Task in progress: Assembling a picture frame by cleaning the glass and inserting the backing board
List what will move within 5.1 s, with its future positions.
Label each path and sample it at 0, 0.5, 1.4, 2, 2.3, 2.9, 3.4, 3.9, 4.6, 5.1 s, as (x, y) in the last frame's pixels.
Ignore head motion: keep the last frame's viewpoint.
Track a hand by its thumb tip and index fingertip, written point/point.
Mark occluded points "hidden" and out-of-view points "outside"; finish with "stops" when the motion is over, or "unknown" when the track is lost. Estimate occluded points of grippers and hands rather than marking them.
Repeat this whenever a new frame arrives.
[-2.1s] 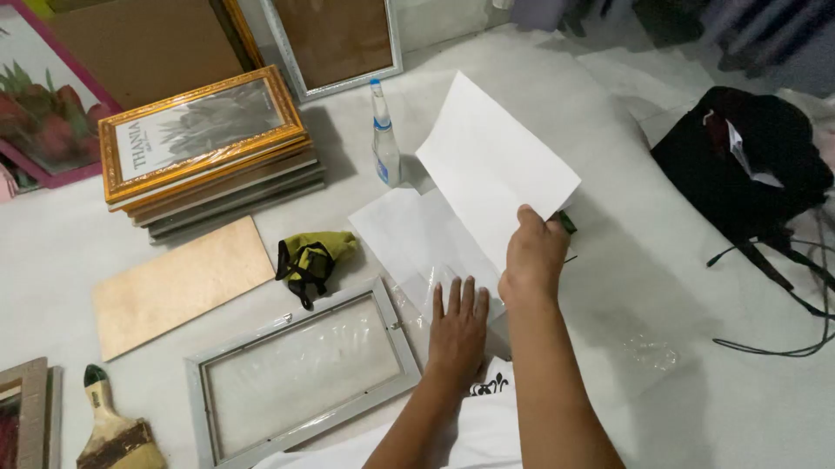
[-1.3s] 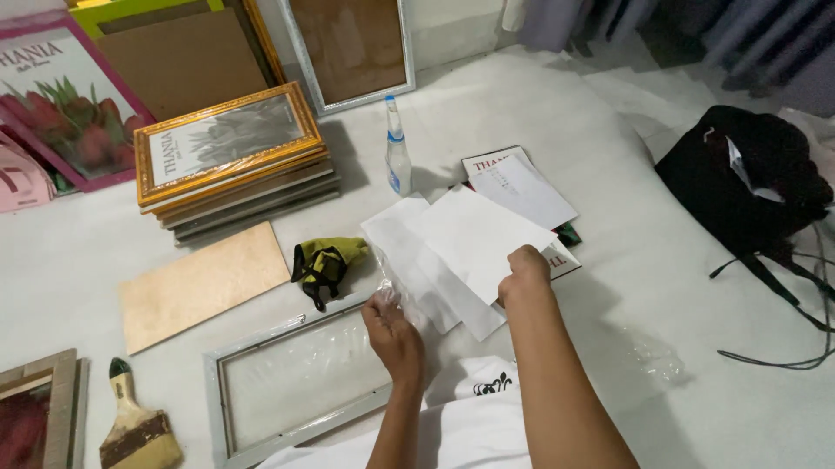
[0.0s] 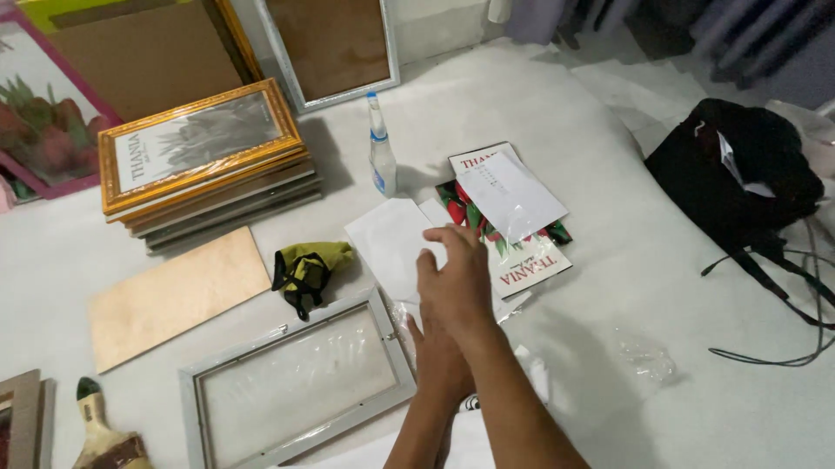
tulip insert card with brown back: (519, 257) (540, 220) (564, 187) (598, 134) (297, 306) (201, 447) (231, 412) (246, 410) (261, 405) (264, 405)
left hand: (495, 340)/(457, 293) (536, 263)/(531, 245) (605, 225)/(607, 213) (487, 174)/(469, 152) (184, 325)/(188, 308) (180, 392)/(194, 381) (195, 398)/(189, 383) (202, 407)/(193, 386) (256, 415)/(232, 378) (262, 424)/(226, 385)
right hand: (426, 258)/(425, 241) (393, 270)/(390, 259) (391, 274)/(385, 276) (405, 246)/(398, 258) (380, 257)/(402, 222) (309, 344)/(359, 303) (357, 322)/(370, 297) (368, 326)/(367, 313) (360, 340)/(366, 308) (353, 354)/(378, 333)

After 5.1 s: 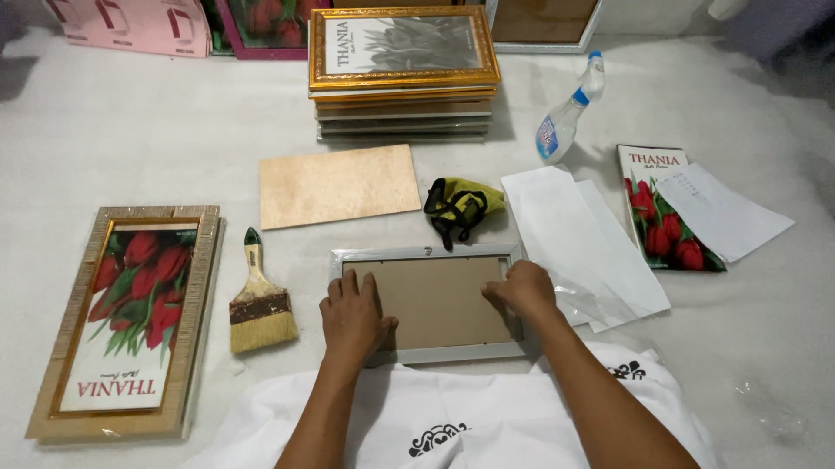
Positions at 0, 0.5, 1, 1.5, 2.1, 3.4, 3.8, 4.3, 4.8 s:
clear plastic sheet: (583, 300) (583, 300) (583, 300) (583, 300) (583, 300) (583, 300) (583, 300) (583, 300) (566, 291)
tulip insert card with brown back: (431, 302) (430, 300) (433, 297) (433, 298) (448, 291) (666, 238) stops
left hand: (392, 320)/(369, 275) (396, 320)/(373, 275) (396, 308)/(370, 268) (363, 296)/(349, 271) (352, 306)/(351, 279) (366, 302)/(346, 271) stops
right hand: (489, 290)/(510, 281) (478, 289)/(506, 269) (497, 283)/(506, 271) (513, 271)/(513, 265) (538, 249)/(532, 246) (531, 246)/(519, 235) (562, 233)/(559, 227) (589, 280)/(618, 266) (589, 303)/(599, 296)

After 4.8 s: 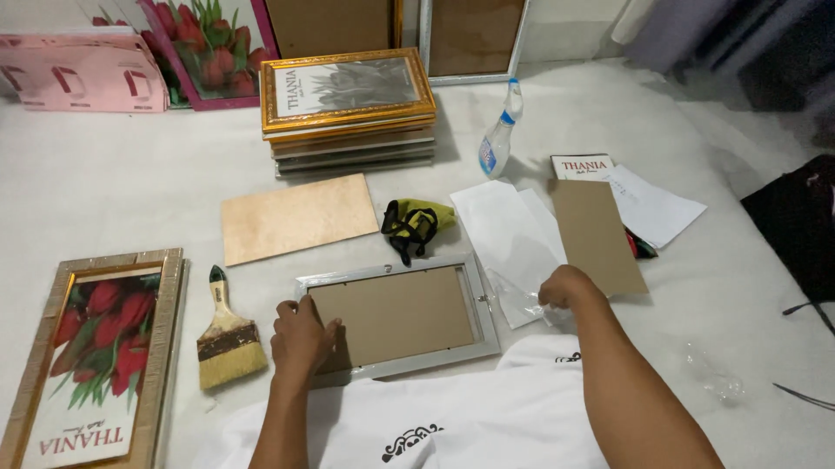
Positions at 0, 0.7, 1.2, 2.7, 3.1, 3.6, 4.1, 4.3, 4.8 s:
clear plastic sheet: (524, 294) (443, 302) (432, 326) (375, 312) (381, 317) (381, 314) (386, 311) (390, 310) (382, 311)
left hand: (336, 324)/(306, 299) (428, 325)/(406, 306) (440, 346)/(413, 312) (348, 283)/(342, 276) (339, 304)/(347, 305) (305, 318)/(321, 318) (400, 346)/(387, 316) (394, 351)/(381, 316) (356, 309)/(339, 292)
right hand: (545, 302)/(554, 295) (474, 256)/(472, 250) (425, 323)/(418, 297) (437, 288)/(427, 276) (436, 288)/(423, 262) (416, 328)/(408, 291) (419, 355)/(415, 336) (425, 365)/(434, 310) (417, 358)/(415, 309)

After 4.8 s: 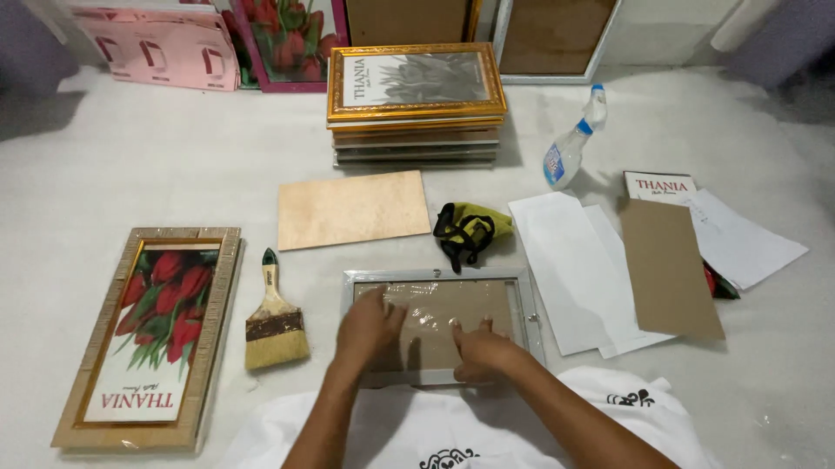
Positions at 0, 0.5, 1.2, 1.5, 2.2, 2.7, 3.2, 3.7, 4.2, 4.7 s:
clear plastic sheet: (431, 323) (427, 318) (430, 327) (411, 367) (348, 313) stops
light plywood backing board: (352, 210) (352, 208) (299, 228) (372, 313) (432, 323) (475, 287) (490, 316) (492, 317) (498, 321) (474, 324)
left hand: (399, 313)/(383, 293) (331, 232)/(278, 234) (201, 259)/(221, 270) (270, 340)/(284, 330) (311, 334)/(329, 326) (381, 311)/(370, 291) (406, 341)/(397, 321) (411, 344)/(399, 318) (370, 325)/(343, 301) (367, 339)/(335, 306)
right hand: (457, 374)/(460, 321) (451, 375)/(458, 322) (443, 367)/(453, 321) (477, 338)/(474, 326) (546, 287)/(531, 272) (567, 268)/(574, 244) (543, 303)/(582, 288) (543, 304)/(587, 284) (555, 315)/(583, 288) (531, 322)/(559, 300)

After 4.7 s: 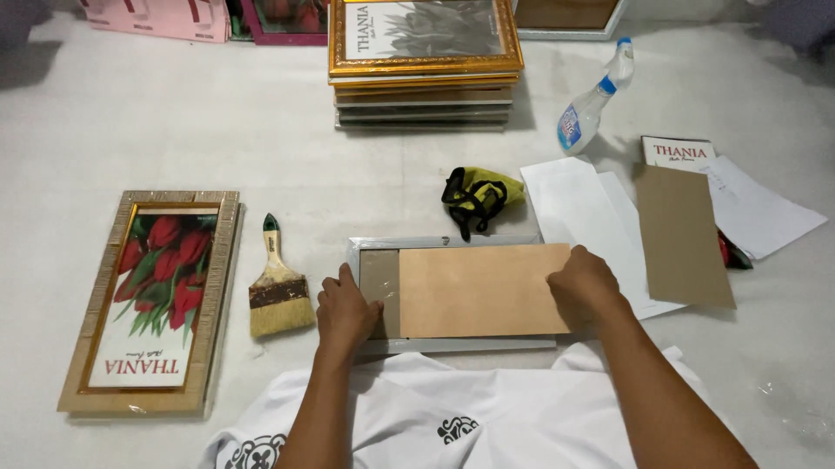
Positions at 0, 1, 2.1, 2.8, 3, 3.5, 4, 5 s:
light plywood backing board: (488, 290) (459, 292) (444, 292) (445, 292) (443, 292) (442, 293) (438, 291) (445, 288)
left hand: (379, 304)/(344, 270) (383, 305)/(343, 269) (377, 304)/(343, 268) (390, 320)/(345, 270) (391, 323)/(345, 270) (464, 337)/(464, 285) (478, 338)/(485, 315) (482, 320)/(482, 301)
right hand: (548, 289)/(575, 267) (527, 287)/(548, 265) (518, 295)/(529, 272) (501, 342)/(521, 263) (507, 340)/(522, 264) (512, 341)/(520, 263) (520, 338)/(517, 268) (511, 324)/(508, 332)

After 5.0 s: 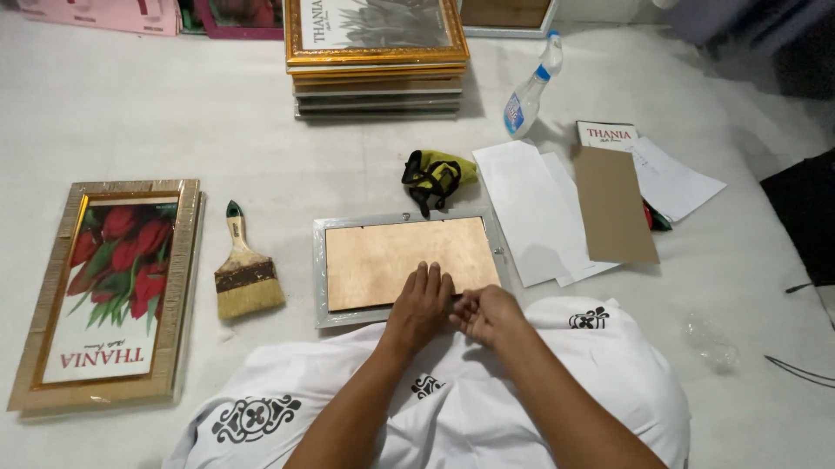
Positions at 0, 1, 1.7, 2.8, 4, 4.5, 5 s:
right hand: (473, 292)/(470, 299) (467, 288)/(454, 311) (463, 289)/(462, 305) (467, 291)/(459, 306) (468, 289)/(458, 307) (502, 244)/(501, 253) (501, 251)/(504, 253)

